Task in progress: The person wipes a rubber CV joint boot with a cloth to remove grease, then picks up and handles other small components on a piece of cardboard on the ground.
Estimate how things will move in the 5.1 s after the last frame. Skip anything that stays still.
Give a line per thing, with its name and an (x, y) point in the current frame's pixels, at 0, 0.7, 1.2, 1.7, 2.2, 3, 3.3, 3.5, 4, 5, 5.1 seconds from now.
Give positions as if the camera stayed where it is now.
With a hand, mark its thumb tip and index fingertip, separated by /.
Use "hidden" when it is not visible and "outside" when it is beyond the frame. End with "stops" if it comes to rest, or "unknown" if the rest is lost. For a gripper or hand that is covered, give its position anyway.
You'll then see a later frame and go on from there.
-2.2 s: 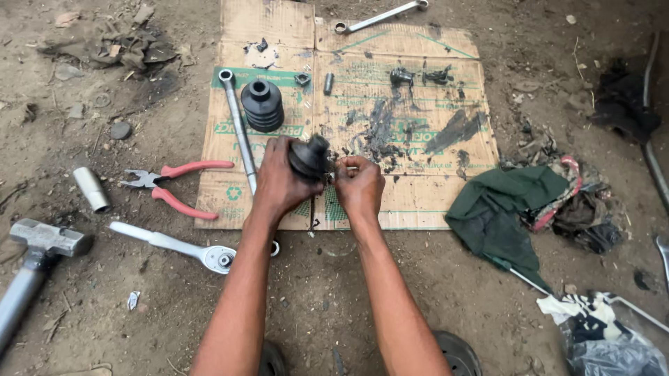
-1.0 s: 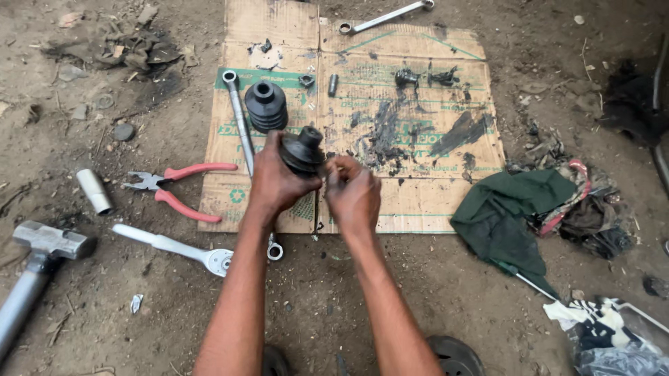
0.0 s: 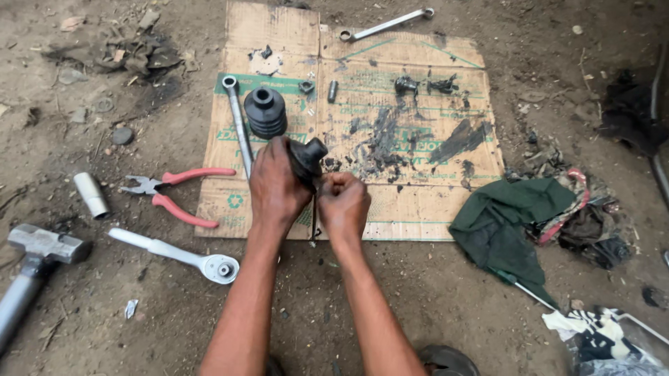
greasy black rubber CV boot: (305, 160) (306, 169) (311, 159) (309, 150) (313, 155) (293, 150) (292, 149) (296, 151) (302, 154) (311, 154) (314, 157)
flat metal scraper blade: hidden hidden hidden hidden hidden (349, 179) (337, 187) (332, 180) (327, 182) (334, 175) (340, 176)
left hand: (309, 169)/(288, 138) (321, 195)/(284, 148) (325, 176)/(285, 136) (326, 173)/(286, 128) (318, 170)/(290, 137) (314, 170)/(273, 131) (311, 173)/(274, 131) (311, 171)/(275, 133) (324, 172)/(280, 138) (322, 177)/(290, 137) (324, 185)/(290, 134)
right hand: (329, 185)/(325, 184) (333, 180)/(330, 179) (336, 172)/(336, 173) (336, 166)/(332, 166) (333, 176)/(331, 176) (350, 160)/(343, 162) (335, 166)/(330, 153) (331, 176)/(329, 162) (326, 175)/(325, 166) (338, 169)/(336, 161) (343, 168)/(342, 161)

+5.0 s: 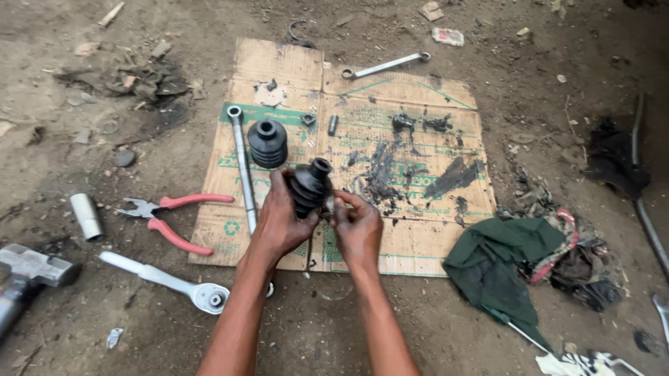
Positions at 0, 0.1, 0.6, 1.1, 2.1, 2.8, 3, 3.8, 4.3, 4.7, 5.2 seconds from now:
greasy black rubber CV boot: (310, 186) (313, 188) (303, 183) (306, 175) (306, 177) (310, 181) (302, 175) (293, 176) (302, 181) (297, 182) (311, 183)
right hand: (336, 201)/(335, 193) (341, 200)/(340, 193) (334, 200)/(331, 192) (330, 198)/(334, 188) (324, 195)/(326, 190) (330, 198)/(331, 194) (316, 201)/(317, 198) (336, 190)/(334, 190) (329, 192)/(326, 185) (325, 202)/(325, 198) (337, 196)/(339, 197)

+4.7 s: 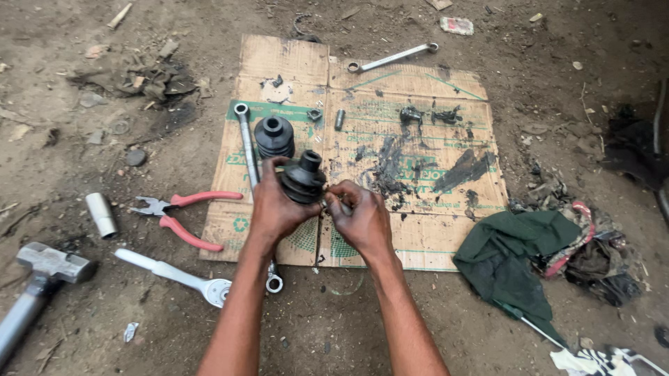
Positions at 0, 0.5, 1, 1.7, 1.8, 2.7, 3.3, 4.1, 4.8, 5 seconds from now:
greasy black rubber CV boot: (303, 179) (316, 180) (315, 183) (308, 186) (316, 187) (322, 184) (322, 187) (312, 180) (308, 171) (317, 174)
flat metal scraper blade: (341, 206) (338, 199) (337, 203) (344, 207) (345, 206) hidden hidden hidden (351, 193) (348, 190)
left hand: (323, 205)/(288, 159) (333, 203)/(300, 162) (325, 213)/(296, 160) (323, 218)/(309, 175) (326, 221)/(312, 179) (338, 208)/(309, 170) (332, 219)/(309, 174) (331, 202)/(297, 169) (330, 197)/(291, 157) (331, 206)/(303, 160)
right hand: (331, 198)/(331, 194) (343, 193)/(345, 194) (343, 195)/(344, 196) (338, 195)/(338, 192) (339, 191)/(340, 188) (347, 195)/(345, 200) (351, 190)/(349, 198) (339, 196)/(338, 207) (358, 186)/(358, 203) (351, 186)/(350, 198)

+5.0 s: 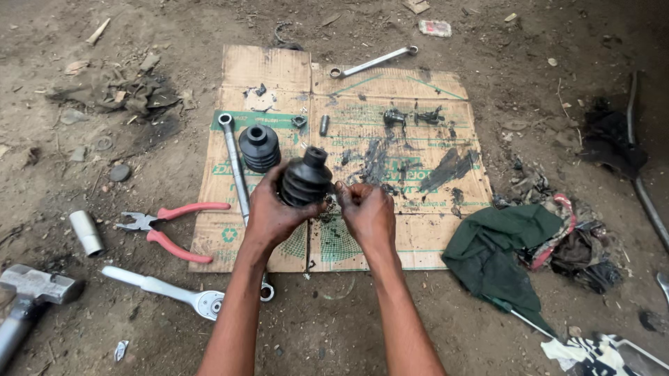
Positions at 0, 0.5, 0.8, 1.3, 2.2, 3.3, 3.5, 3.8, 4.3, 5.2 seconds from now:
greasy black rubber CV boot: (306, 178) (305, 182) (310, 182) (315, 173) (302, 179) (310, 185) (295, 180) (282, 168) (285, 171) (303, 179)
flat metal scraper blade: (339, 192) (329, 209) (327, 210) (332, 201) (318, 215) (318, 215) (332, 209) (358, 217) (367, 217) hidden
dark green cloth: (495, 253) (495, 253) (495, 253) (495, 253) (495, 253) (495, 253) (495, 253) (495, 253) (495, 253) (486, 272)
left hand: (322, 209)/(292, 164) (320, 208)/(290, 171) (320, 201)/(293, 169) (320, 201)/(295, 158) (319, 202)/(278, 163) (305, 207)/(281, 179) (304, 203)/(276, 173) (298, 188)/(256, 170) (306, 190)/(263, 166) (321, 198)/(279, 176)
right hand: (342, 188)/(341, 200) (335, 196)/(334, 209) (333, 198)/(334, 208) (341, 188)/(343, 198) (326, 202)/(325, 220) (326, 204)/(322, 218) (335, 203)/(323, 213) (374, 188)/(364, 193) (364, 218)/(363, 200) (468, 226)/(467, 226)

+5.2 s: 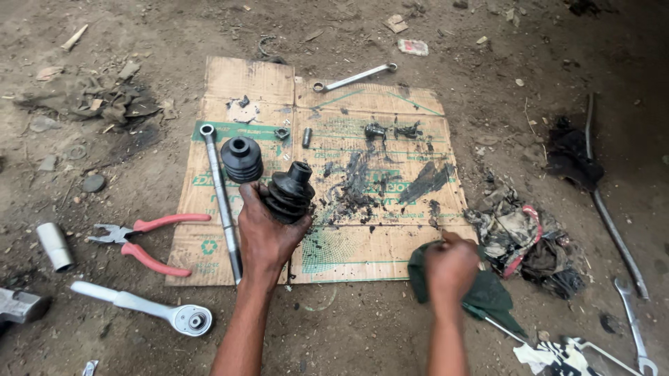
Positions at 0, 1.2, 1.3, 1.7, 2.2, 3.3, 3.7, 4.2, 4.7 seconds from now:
greasy black rubber CV boot: (290, 193) (264, 193) (264, 193) (262, 195) (259, 201) (260, 208) (251, 208) (258, 210) (264, 200)
flat metal scraper blade: hidden (302, 217) (300, 218) (306, 216) (314, 214) (303, 218) (286, 221) (277, 218) (287, 220)
left hand: (307, 212)/(265, 190) (270, 188)/(256, 168) (267, 187)/(255, 169) (274, 196)/(261, 175) (265, 192)/(261, 175) (279, 205)/(269, 190) (263, 189)/(267, 187) (251, 179)/(269, 190) (254, 175)/(268, 181)
right hand: (448, 240)/(447, 239) (309, 231)/(315, 209) (304, 228)/(309, 209) (298, 216)/(305, 198) (300, 216)/(303, 199) (295, 218)/(303, 213) (276, 230)/(281, 220) stops

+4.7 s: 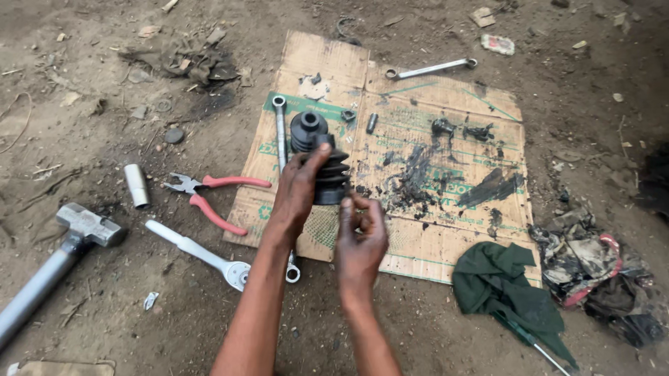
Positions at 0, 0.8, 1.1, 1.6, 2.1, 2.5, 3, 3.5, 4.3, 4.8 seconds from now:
greasy black rubber CV boot: (327, 172) (350, 178) (354, 162) (361, 165) (354, 173) (344, 174) (336, 169) (339, 170) (332, 177) (335, 177)
flat metal scraper blade: (348, 194) (369, 204) (381, 201) (384, 190) (377, 202) (366, 197) (364, 190) (365, 189) (357, 204) (357, 193)
left hand: (325, 145)/(332, 154) (371, 162)/(338, 158) (340, 138)/(341, 147) (358, 148)/(336, 149) (363, 156)/(345, 156) (330, 153)/(326, 167) (351, 160)/(334, 156) (356, 159)/(321, 159) (341, 152)/(332, 157) (329, 144)/(337, 153)
right hand: (340, 204)/(340, 197) (366, 205)/(364, 199) (364, 186)/(364, 192) (368, 185)/(368, 186) (370, 206)/(370, 206) (357, 196)/(357, 192) (355, 193)/(352, 197) (355, 188)/(357, 194) (356, 200)/(363, 207) (344, 198)/(346, 204)

